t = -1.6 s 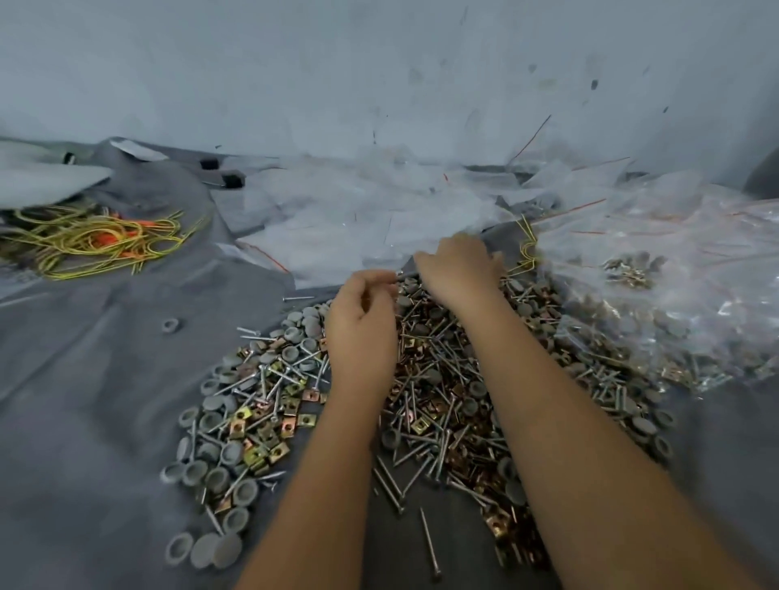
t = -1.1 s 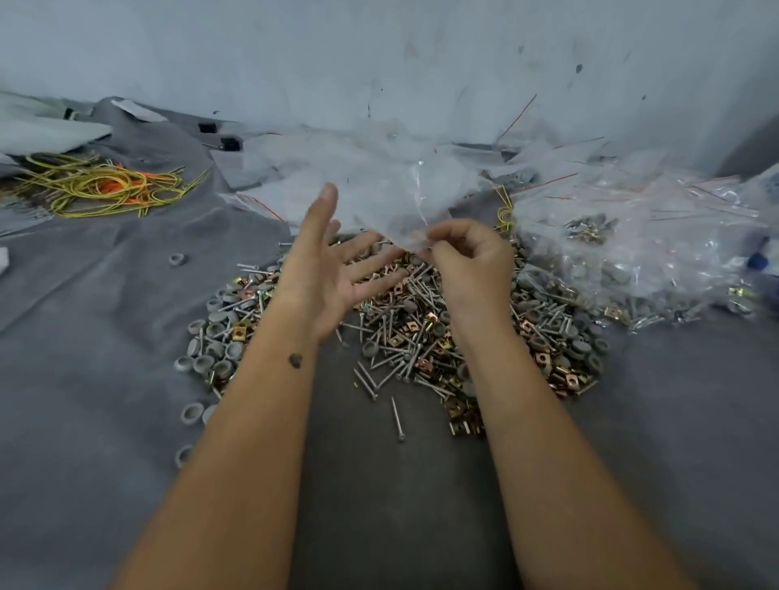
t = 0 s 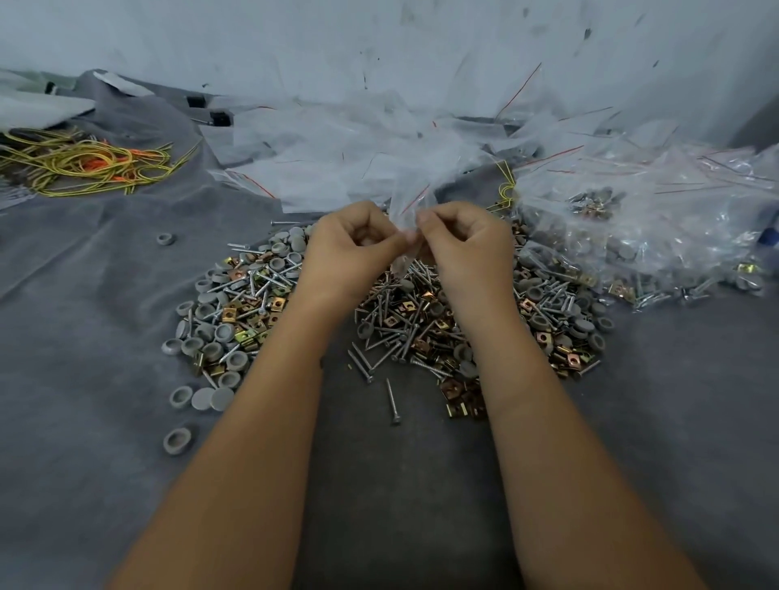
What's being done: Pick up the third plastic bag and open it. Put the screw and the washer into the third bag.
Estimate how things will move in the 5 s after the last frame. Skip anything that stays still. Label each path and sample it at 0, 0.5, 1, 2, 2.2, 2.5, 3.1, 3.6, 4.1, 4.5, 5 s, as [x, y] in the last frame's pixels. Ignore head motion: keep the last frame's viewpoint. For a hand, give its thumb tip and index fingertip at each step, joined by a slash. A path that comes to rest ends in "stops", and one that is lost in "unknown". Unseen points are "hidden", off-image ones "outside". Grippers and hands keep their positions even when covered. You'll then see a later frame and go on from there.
small clear zip bag: [410, 213] [357, 201] [345, 230] [368, 230] [366, 228] [382, 222] [379, 232] [361, 231] stops
silver screw: hidden hidden [419, 256] [417, 219] [413, 233] hidden hidden hidden hidden hidden hidden
silver screw: hidden hidden hidden hidden hidden hidden hidden [420, 268] [425, 246] [401, 232] hidden
left hand: [412, 232]/[394, 242] [330, 193]/[337, 179] [363, 238]/[361, 248] [397, 250]/[403, 251] [394, 249]/[394, 253] [392, 233]/[402, 235] [373, 212]/[367, 231] [379, 237]/[379, 250] [383, 236]/[381, 250] stops
right hand: [423, 215]/[416, 220] [424, 255]/[413, 239] [429, 260]/[418, 265] [427, 209]/[420, 203] [425, 218]/[413, 219] [410, 223]/[404, 219] [400, 235]/[386, 210] [421, 274]/[416, 269] [431, 239]/[423, 239] [409, 235]/[400, 229] [406, 237]/[395, 228]

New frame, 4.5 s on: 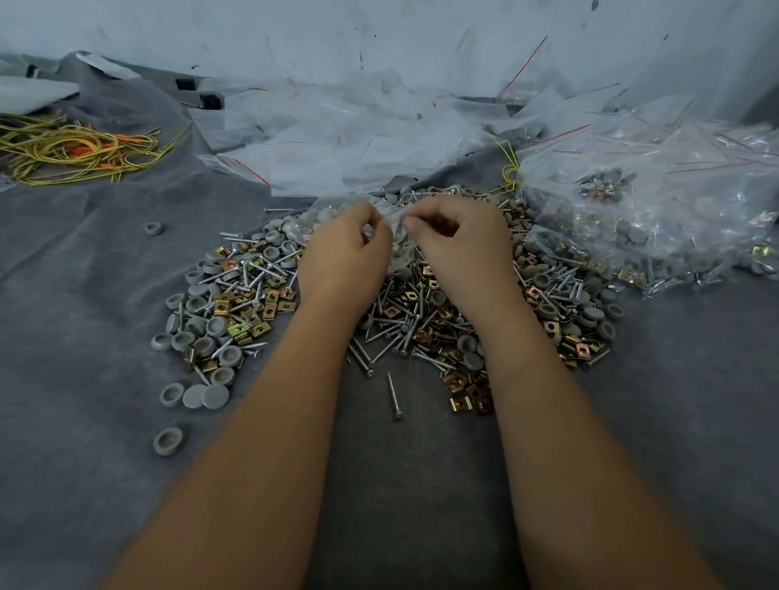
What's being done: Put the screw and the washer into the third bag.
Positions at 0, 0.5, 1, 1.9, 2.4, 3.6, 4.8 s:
left hand: [382, 217]/[384, 231] [379, 217]/[384, 233] [380, 221]/[384, 241] [390, 223]/[391, 239] [389, 217]/[396, 232] [369, 218]/[376, 235] [366, 209]/[378, 226]
right hand: [409, 220]/[399, 214] [406, 222]/[395, 213] [427, 262]/[426, 255] [426, 219]/[407, 203] [402, 240]/[402, 234] [418, 260]/[413, 256] [403, 222]/[392, 204]

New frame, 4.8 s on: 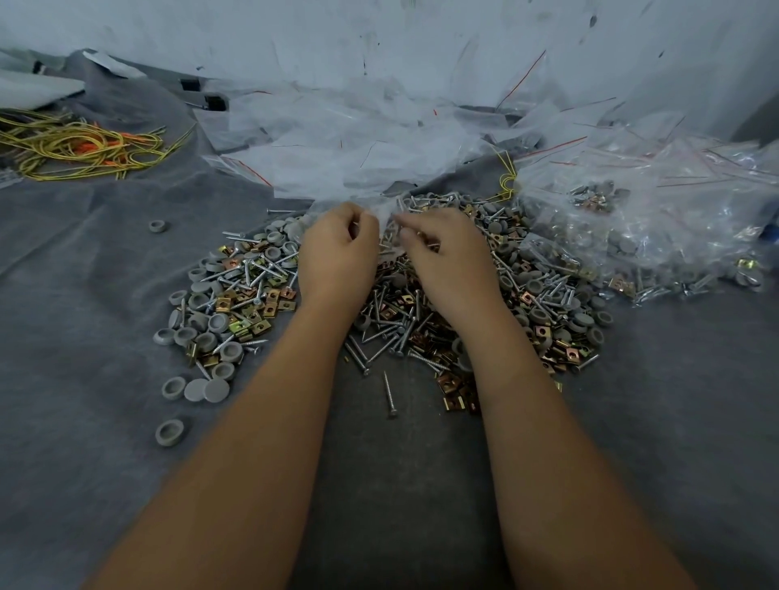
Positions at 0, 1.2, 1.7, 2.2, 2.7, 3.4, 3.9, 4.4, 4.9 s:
silver screw: hidden hidden hidden hidden [407, 256] [415, 227] hidden hidden hidden
right hand: [402, 227]/[392, 209] [423, 224]/[414, 228] [401, 216]/[394, 201] [440, 244]/[427, 192] [416, 266]/[403, 259] [430, 224]/[408, 219] [406, 238]/[396, 226] [409, 269]/[404, 249] [409, 267]/[401, 261]

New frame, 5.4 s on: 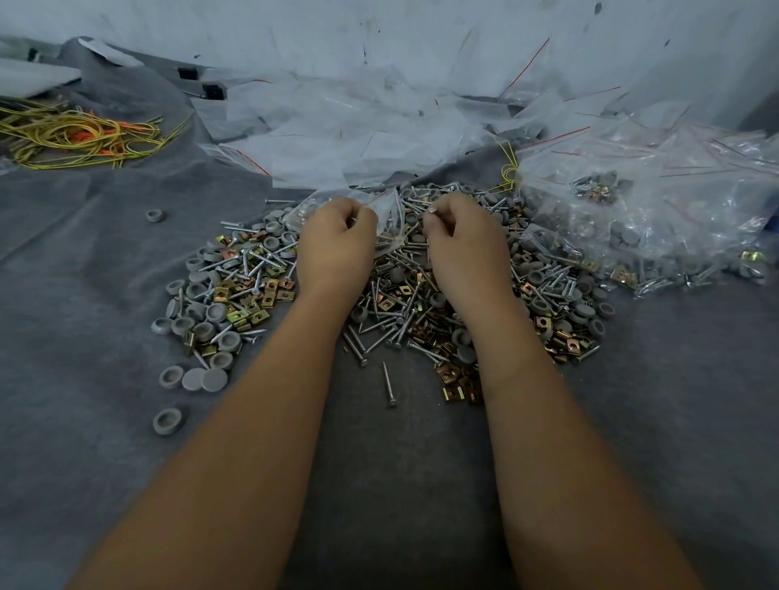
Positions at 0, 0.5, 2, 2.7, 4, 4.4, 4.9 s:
silver screw: [430, 212] [398, 224] hidden hidden hidden hidden hidden
grey round washer cap: hidden hidden hidden hidden [429, 239] [393, 237] hidden
right hand: [426, 211]/[422, 221] [409, 226]/[401, 218] [407, 250]/[403, 229] [460, 239]/[441, 218] [424, 235]/[429, 240] [392, 232]/[388, 224] [386, 275]/[392, 272]

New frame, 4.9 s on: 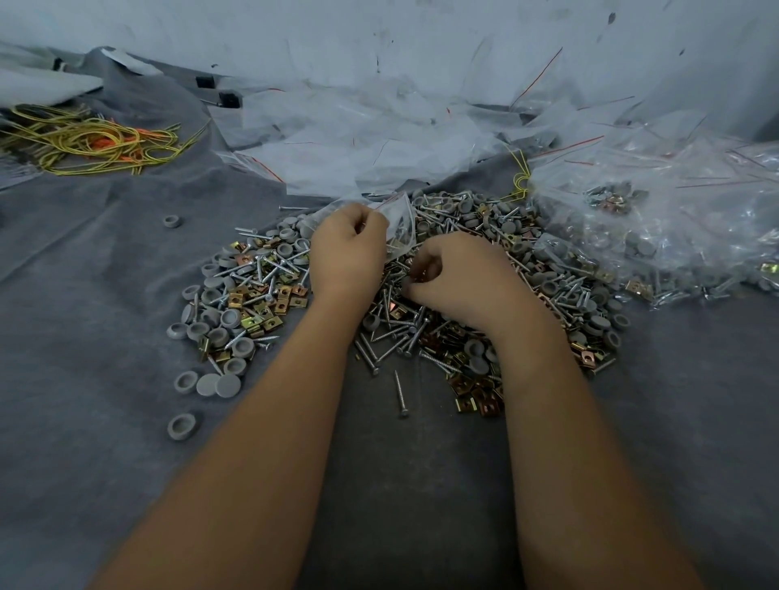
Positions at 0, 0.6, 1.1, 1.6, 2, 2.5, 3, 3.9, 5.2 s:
small clear zip bag: [375, 217] [378, 216] [376, 214] [367, 212] [371, 214] [374, 216] [352, 200] [332, 211] [345, 215]
grey round washer cap: [407, 285] [440, 227] hidden hidden hidden hidden hidden hidden hidden
grey round washer cap: [370, 322] [370, 322] [370, 320] [371, 318] [406, 269] [409, 227] hidden hidden hidden
left hand: [373, 218]/[374, 237] [384, 217]/[394, 229] [379, 219]/[389, 234] [353, 211]/[360, 226] [356, 214]/[372, 225] [388, 219]/[396, 235] [330, 181]/[345, 198] [350, 202]/[355, 213] [364, 208]/[373, 220]
right hand: [398, 284]/[404, 280] [437, 227]/[436, 224] [407, 236]/[407, 219] [365, 321]/[359, 310] [403, 266]/[403, 263] [410, 226]/[406, 218] [399, 214]/[391, 170] [406, 246]/[393, 237] [424, 218]/[423, 201]

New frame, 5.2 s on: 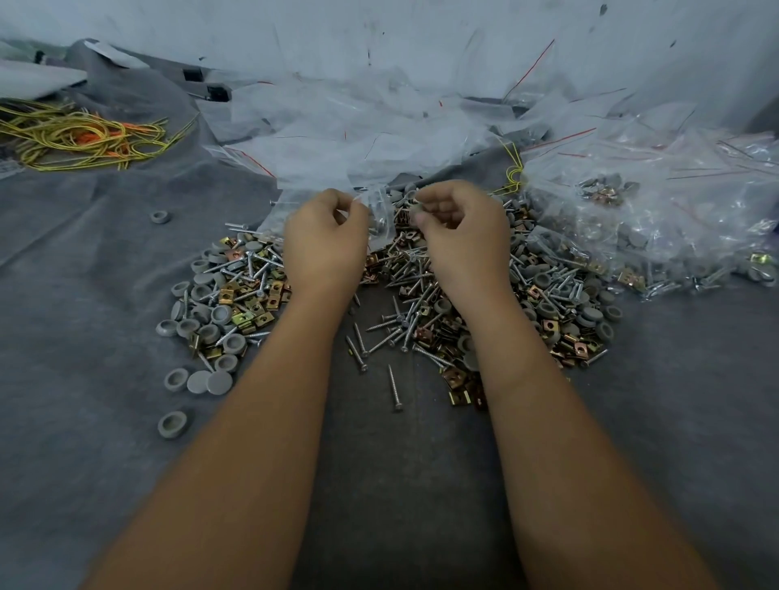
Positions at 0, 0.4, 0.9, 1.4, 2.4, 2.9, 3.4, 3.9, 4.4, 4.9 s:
small clear zip bag: [337, 209] [342, 210] [340, 209] [344, 210] [355, 205] [366, 208] stops
left hand: [356, 202]/[365, 214] [366, 209]/[377, 219] [358, 200]/[371, 210] [364, 200]/[373, 214] [386, 207]/[393, 220] [352, 192]/[362, 207] [358, 193]/[366, 209] [359, 196]/[366, 211] stops
right hand: [417, 211]/[415, 194] [396, 234]/[373, 221] [483, 211]/[467, 172] [456, 228]/[441, 216] [392, 226]/[387, 216] [475, 204]/[458, 177] [450, 238]/[428, 222] [462, 230]/[453, 202] [456, 234]/[447, 215] [451, 236]/[449, 213]

